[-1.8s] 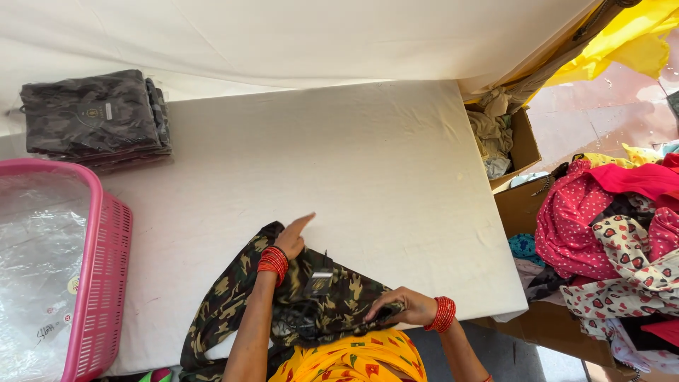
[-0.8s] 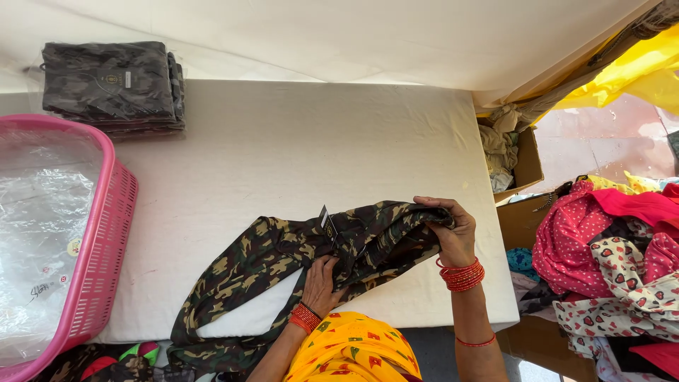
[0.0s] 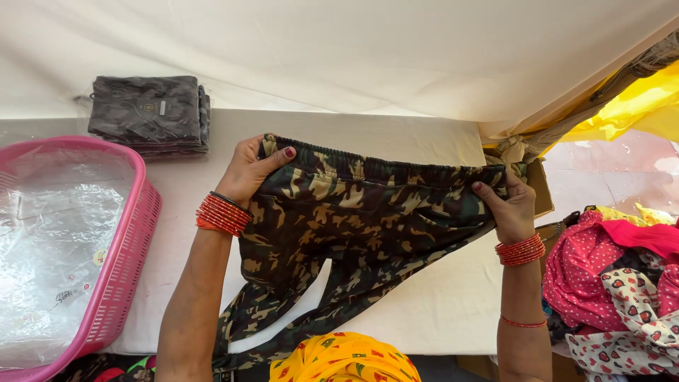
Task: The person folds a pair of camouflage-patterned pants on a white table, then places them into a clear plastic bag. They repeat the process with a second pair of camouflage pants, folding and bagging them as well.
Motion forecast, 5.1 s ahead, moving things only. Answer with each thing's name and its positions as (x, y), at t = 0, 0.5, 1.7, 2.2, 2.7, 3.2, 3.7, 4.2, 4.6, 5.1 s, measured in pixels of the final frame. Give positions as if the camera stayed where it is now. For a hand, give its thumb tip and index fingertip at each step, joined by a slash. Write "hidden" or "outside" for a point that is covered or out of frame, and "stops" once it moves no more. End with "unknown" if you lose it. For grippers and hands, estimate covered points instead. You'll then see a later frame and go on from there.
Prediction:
green camouflage pants: (345, 233) (319, 318) (314, 277) (332, 245) (349, 111) (332, 246) (333, 249) (312, 254) (306, 251) (306, 257)
left hand: (293, 151)/(291, 152) (220, 236)/(229, 258) (344, 239)/(369, 200) (429, 117)/(473, 85) (184, 25)/(169, 4) (177, 285)/(174, 272) (189, 278)/(163, 277) (168, 306)/(146, 315) (157, 280)/(142, 278) (183, 319)/(154, 328)
right hand: (476, 185)/(480, 169) (435, 331)/(428, 354) (345, 236)/(371, 185) (304, 294)/(303, 269) (440, 223)/(449, 215) (460, 273)/(458, 252) (463, 265)/(480, 271) (465, 256)/(468, 265) (474, 232)/(481, 227) (466, 258)/(487, 265)

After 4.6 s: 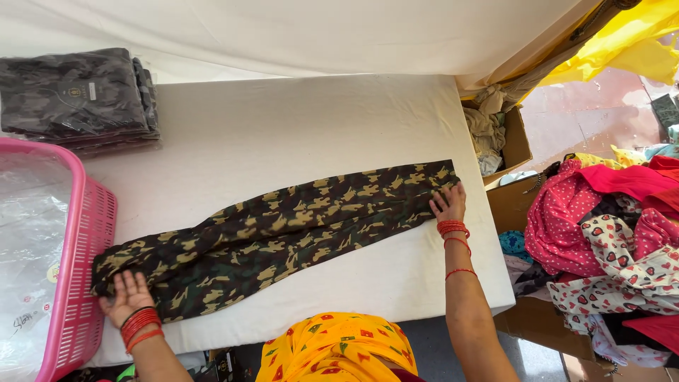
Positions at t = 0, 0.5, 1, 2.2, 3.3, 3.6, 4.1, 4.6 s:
green camouflage pants: (281, 236) (283, 240) (291, 241) (294, 245) (291, 250) (289, 255) (284, 255) (291, 273)
left hand: (123, 294)/(106, 294) (163, 325)/(133, 340) (163, 316)/(147, 312) (281, 285)/(266, 265) (190, 288)/(175, 274) (155, 290)/(147, 286) (141, 327)/(141, 310) (124, 358)/(131, 343)
right hand: (449, 191)/(455, 184) (443, 216)/(464, 220) (475, 215)/(485, 216) (318, 291)/(318, 261) (393, 195)/(393, 183) (404, 201)/(405, 191) (445, 184)/(439, 179) (479, 243)/(472, 227)

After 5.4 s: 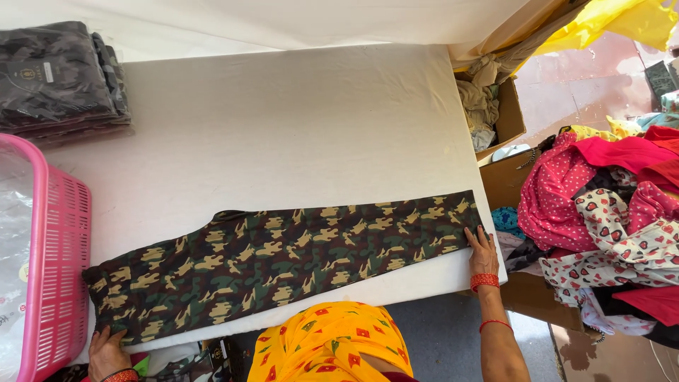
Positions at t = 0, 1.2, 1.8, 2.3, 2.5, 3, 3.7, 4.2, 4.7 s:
green camouflage pants: (281, 258) (289, 263) (292, 264) (294, 260) (298, 258) (298, 258) (298, 257) (294, 240) (296, 238)
left hand: (114, 345)/(125, 327) (126, 338)/(114, 341) (126, 324)/(121, 329) (117, 316)/(89, 330) (176, 275)/(155, 266) (241, 213)/(236, 195) (225, 233)/(229, 229) (216, 215)/(220, 208) (301, 266)/(296, 242)
right hand: (480, 247)/(466, 225) (468, 221)/(480, 224) (462, 209)/(478, 201) (390, 220)/(401, 198) (366, 234)/(376, 209) (416, 204)/(425, 185) (459, 204)/(457, 198) (466, 180)/(460, 176) (369, 216)/(378, 190)

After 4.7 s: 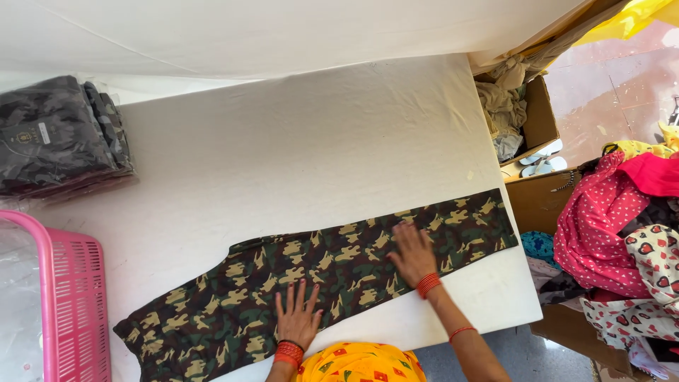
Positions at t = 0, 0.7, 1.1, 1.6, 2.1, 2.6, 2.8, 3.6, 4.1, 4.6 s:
left hand: (320, 309)/(313, 284) (185, 368)/outside (166, 375)/outside (166, 368)/(148, 378) (320, 304)/(307, 281) (262, 280)/(251, 259) (248, 264)/(236, 247) (238, 248)/(238, 235) (241, 280)/(246, 271) (272, 267)/(263, 247)
right hand: (390, 251)/(400, 223) (498, 240)/(528, 241) (514, 236)/(527, 240) (517, 240)/(528, 243) (335, 299)/(336, 269) (465, 214)/(482, 194) (465, 217)/(487, 197) (415, 219)/(423, 198) (308, 259)/(296, 240) (287, 279)/(280, 252)

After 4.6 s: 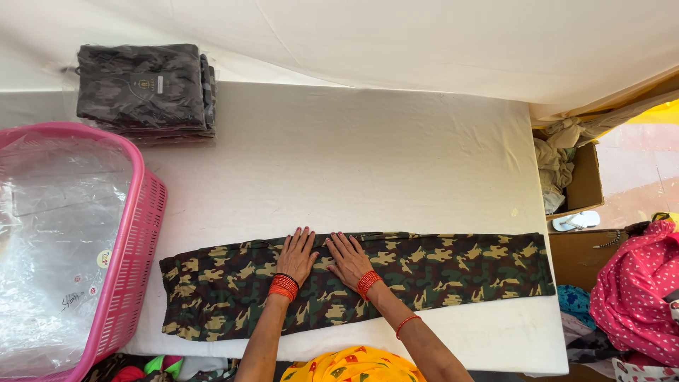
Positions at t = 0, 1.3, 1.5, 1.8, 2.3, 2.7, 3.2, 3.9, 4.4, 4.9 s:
green camouflage pants: (348, 279) (348, 279) (348, 279) (352, 278) (357, 277) (358, 279) (304, 278) (294, 281) (296, 280) (334, 282)
left hand: (315, 252)/(311, 232) (301, 252)/(285, 232) (301, 250)/(287, 230) (332, 251)/(329, 227) (345, 256)/(335, 231) (346, 251)/(337, 232) (323, 260)/(306, 257) (306, 257)/(303, 244) (287, 268)/(284, 257) (339, 279)/(338, 266)
right hand: (328, 266)/(327, 239) (530, 249)/(556, 238) (537, 255)/(560, 253) (533, 257)/(556, 255) (531, 265)/(555, 268) (480, 244)/(484, 241) (332, 333)/(328, 322) (369, 296)/(378, 287) (387, 298)/(396, 288) (424, 308)/(435, 297)

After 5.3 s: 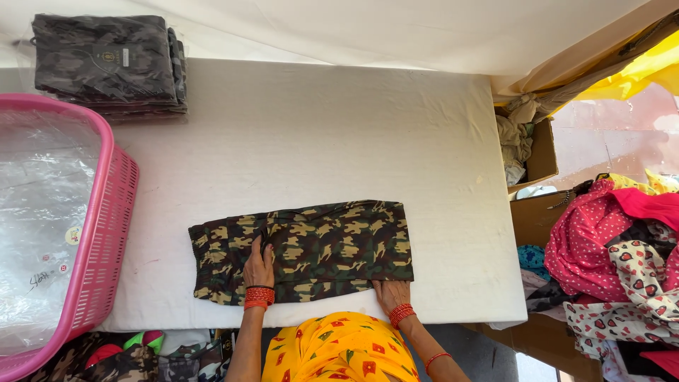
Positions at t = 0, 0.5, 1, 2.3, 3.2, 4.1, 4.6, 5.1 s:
green camouflage pants: (302, 253) (304, 251) (301, 252) (301, 252) (301, 252) (319, 256) (349, 257) (315, 259)
left hand: (270, 250)/(261, 236) (267, 262)/(264, 245) (281, 240)/(279, 224) (325, 235)/(317, 211) (314, 234)/(315, 211) (358, 229)/(342, 211) (400, 237)/(387, 218) (354, 257)/(364, 248)
right hand: (372, 277)/(380, 266) (373, 279)/(383, 271) (381, 278)/(381, 266) (336, 238)/(343, 211) (392, 219)/(411, 205) (419, 238)/(411, 232) (437, 244)/(430, 230) (285, 253)/(286, 235)

